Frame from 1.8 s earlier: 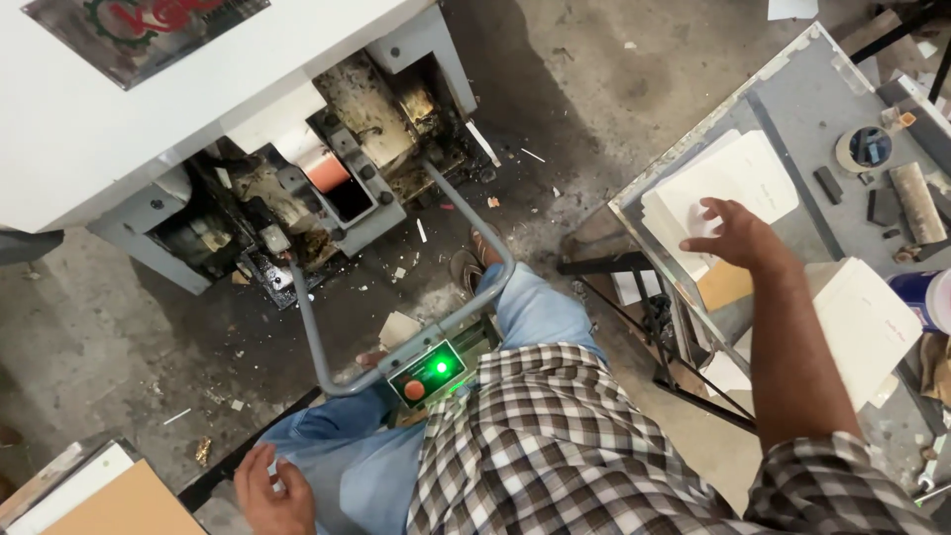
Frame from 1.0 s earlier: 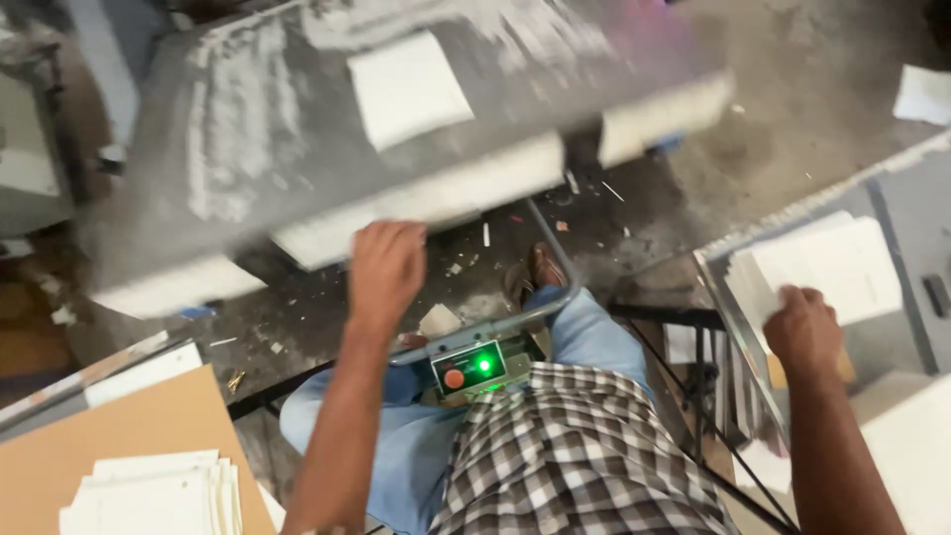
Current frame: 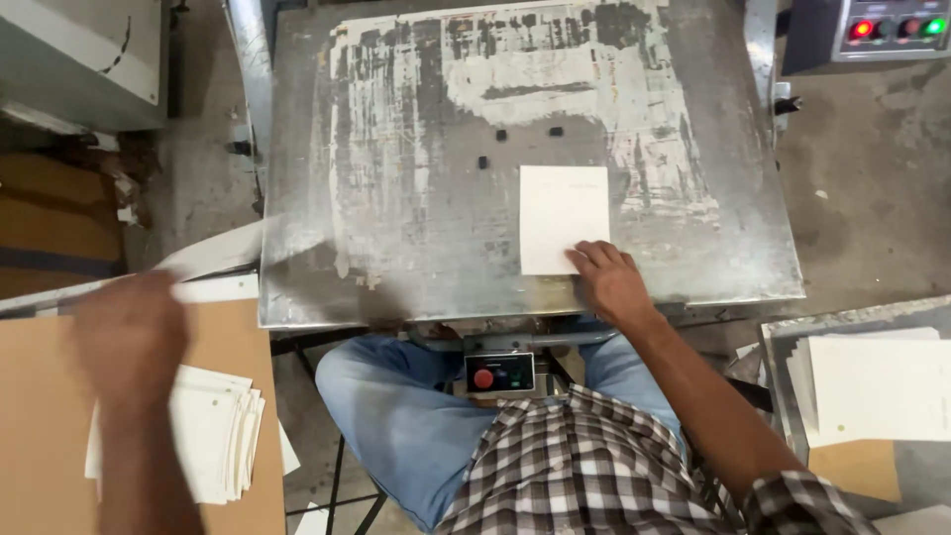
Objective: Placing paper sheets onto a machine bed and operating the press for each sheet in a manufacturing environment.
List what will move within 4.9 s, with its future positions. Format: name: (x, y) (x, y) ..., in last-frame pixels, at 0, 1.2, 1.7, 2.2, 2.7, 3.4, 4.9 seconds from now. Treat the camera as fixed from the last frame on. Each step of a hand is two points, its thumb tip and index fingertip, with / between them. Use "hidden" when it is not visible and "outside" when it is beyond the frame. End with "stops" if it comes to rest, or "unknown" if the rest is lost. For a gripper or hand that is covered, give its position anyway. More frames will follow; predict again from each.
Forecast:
white paper sheet: (215, 253) (186, 433) stops
white paper sheet: (563, 217) (502, 199) (568, 132) hidden hidden hidden (63, 461)
white paper sheet: (884, 388) (884, 388) (884, 388) (884, 388) (903, 391) (907, 403) (531, 206)
left hand: (154, 291)/(164, 292) (272, 467)/(258, 458) (295, 437)/(290, 425) (306, 371)/(305, 363) (339, 374)/(341, 362) (460, 301)/(469, 280) (134, 471)/(144, 486)
right hand: (586, 282)/(571, 252) (544, 262)/(538, 228) (537, 185)/(547, 151) (767, 356)/(800, 341) (812, 415)/(856, 395) (840, 427)/(850, 405) (564, 258)/(545, 238)

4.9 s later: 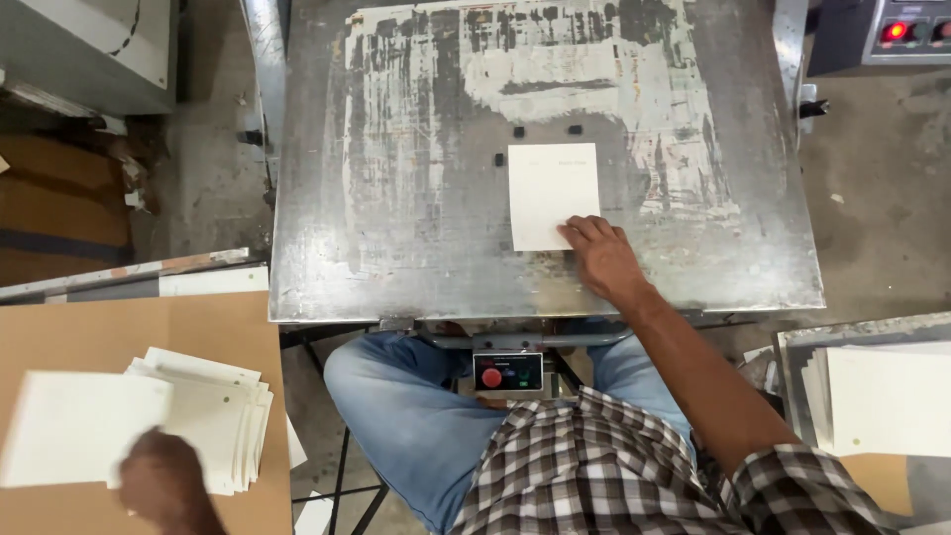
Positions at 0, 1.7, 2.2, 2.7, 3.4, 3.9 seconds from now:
white paper sheet: (86, 428) hidden hidden hidden (206, 426) (206, 426)
white paper sheet: (553, 195) hidden hidden hidden (573, 178) (551, 177)
white paper sheet: (892, 400) (892, 400) (892, 400) (911, 400) (902, 400) (796, 229)
right hand: (584, 249)/(565, 228) (654, 273)/(664, 257) (815, 408)/(878, 399) (832, 424)/(861, 400) (877, 427)/(879, 407) (810, 303)/(793, 283)

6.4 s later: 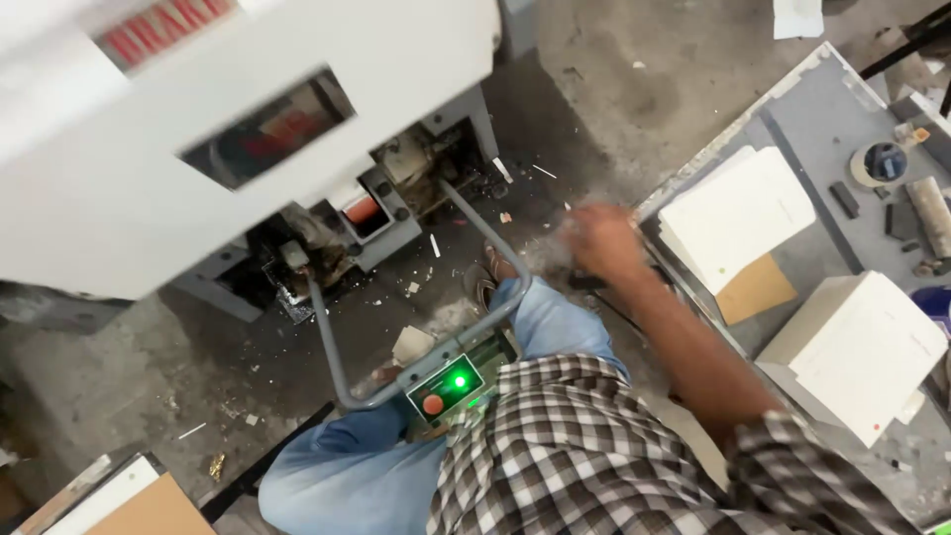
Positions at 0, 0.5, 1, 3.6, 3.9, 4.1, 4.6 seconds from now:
white paper sheet: (740, 217) (740, 217) (746, 202) stops
right hand: (561, 236)/(566, 216) (691, 262)/(718, 227) (703, 263)/(714, 226) (674, 227)/(671, 192) (675, 229)/(679, 190) (676, 256)/(710, 199) (716, 261)/(729, 236)

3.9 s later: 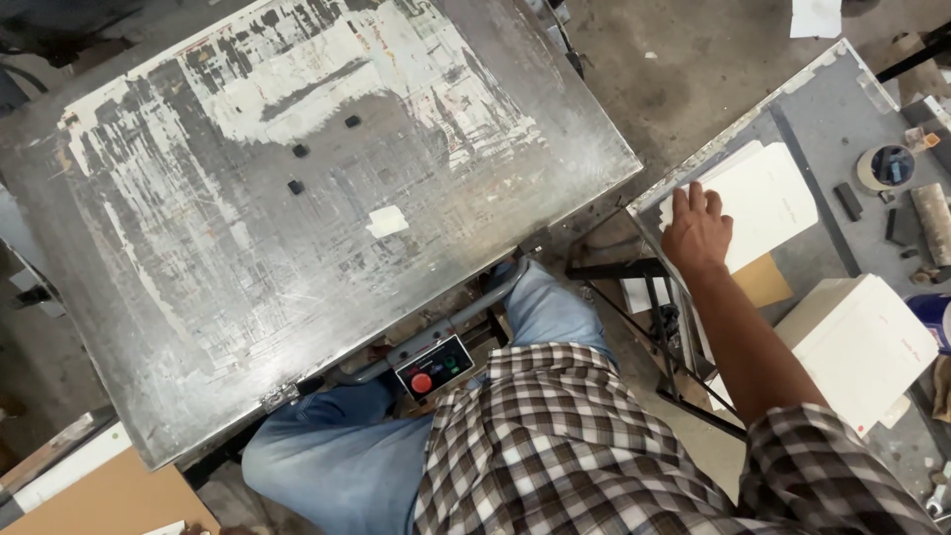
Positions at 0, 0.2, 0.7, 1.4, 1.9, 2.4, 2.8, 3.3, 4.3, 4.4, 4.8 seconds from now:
white paper sheet: (750, 205) (750, 205) (751, 201) (752, 194) (549, 190) (423, 255) (427, 253) (425, 202) (343, 198) stops
left hand: (225, 498)/(211, 485) (267, 467)/(252, 453) (437, 364)/(439, 350) (439, 367)/(442, 354) (420, 320)/(406, 291) (372, 292)/(372, 278) (375, 293)/(375, 281) (369, 306)/(355, 284) (464, 385)/(468, 370) stops
right hand: (675, 227)/(683, 188) (673, 254)/(713, 200) (712, 263)/(727, 238) (718, 250)/(726, 231) (600, 218)/(582, 207) (493, 236)/(480, 231) (488, 238)/(481, 233) (483, 217)/(475, 214) (410, 230)/(379, 212) stops

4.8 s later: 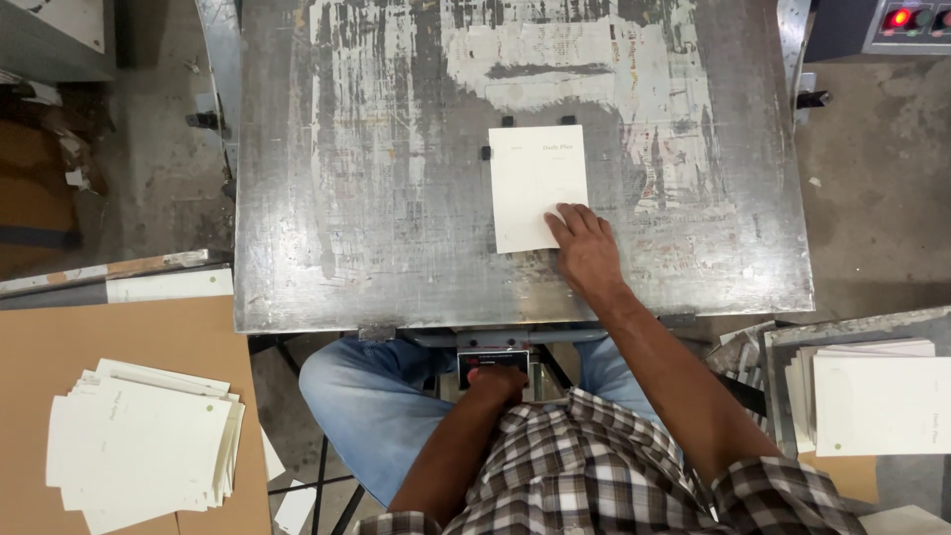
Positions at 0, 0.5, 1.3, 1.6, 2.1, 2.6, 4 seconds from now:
white paper sheet: (538, 187) (534, 193) (568, 57) hidden hidden hidden (350, 229)
white paper sheet: (886, 406) (886, 406) (886, 406) (886, 406) (886, 406) (892, 409) (588, 225)
left hand: (515, 406)/(523, 388) (512, 400)/(515, 391) (500, 383)/(505, 373) (508, 377)/(514, 356) (512, 384)/(516, 358) (492, 378)/(496, 349) (292, 275)/(315, 235)
right hand: (569, 243)/(552, 215) (536, 257)/(551, 209) (578, 191)/(595, 156) (731, 353)/(746, 338) (801, 424)/(850, 414) (818, 436)/(842, 415) (607, 292)/(596, 259)

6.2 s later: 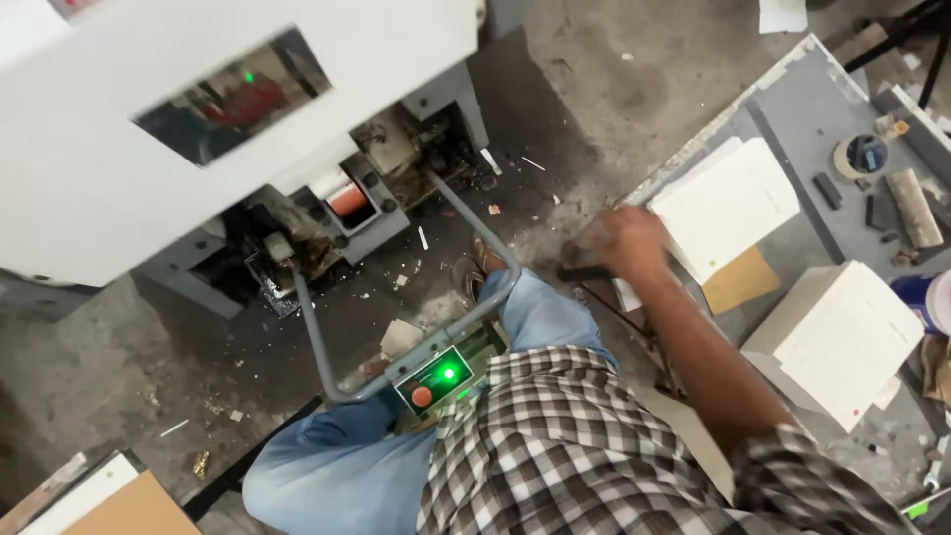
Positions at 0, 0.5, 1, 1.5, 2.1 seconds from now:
white paper sheet: hidden hidden hidden (324, 184) (333, 221)
white paper sheet: (728, 205) (735, 196) (727, 201) (730, 202) (536, 118)
right hand: (595, 236)/(602, 217) (688, 259)/(710, 227) (690, 262)/(702, 234) (742, 233)/(734, 224) (564, 188)/(552, 168)

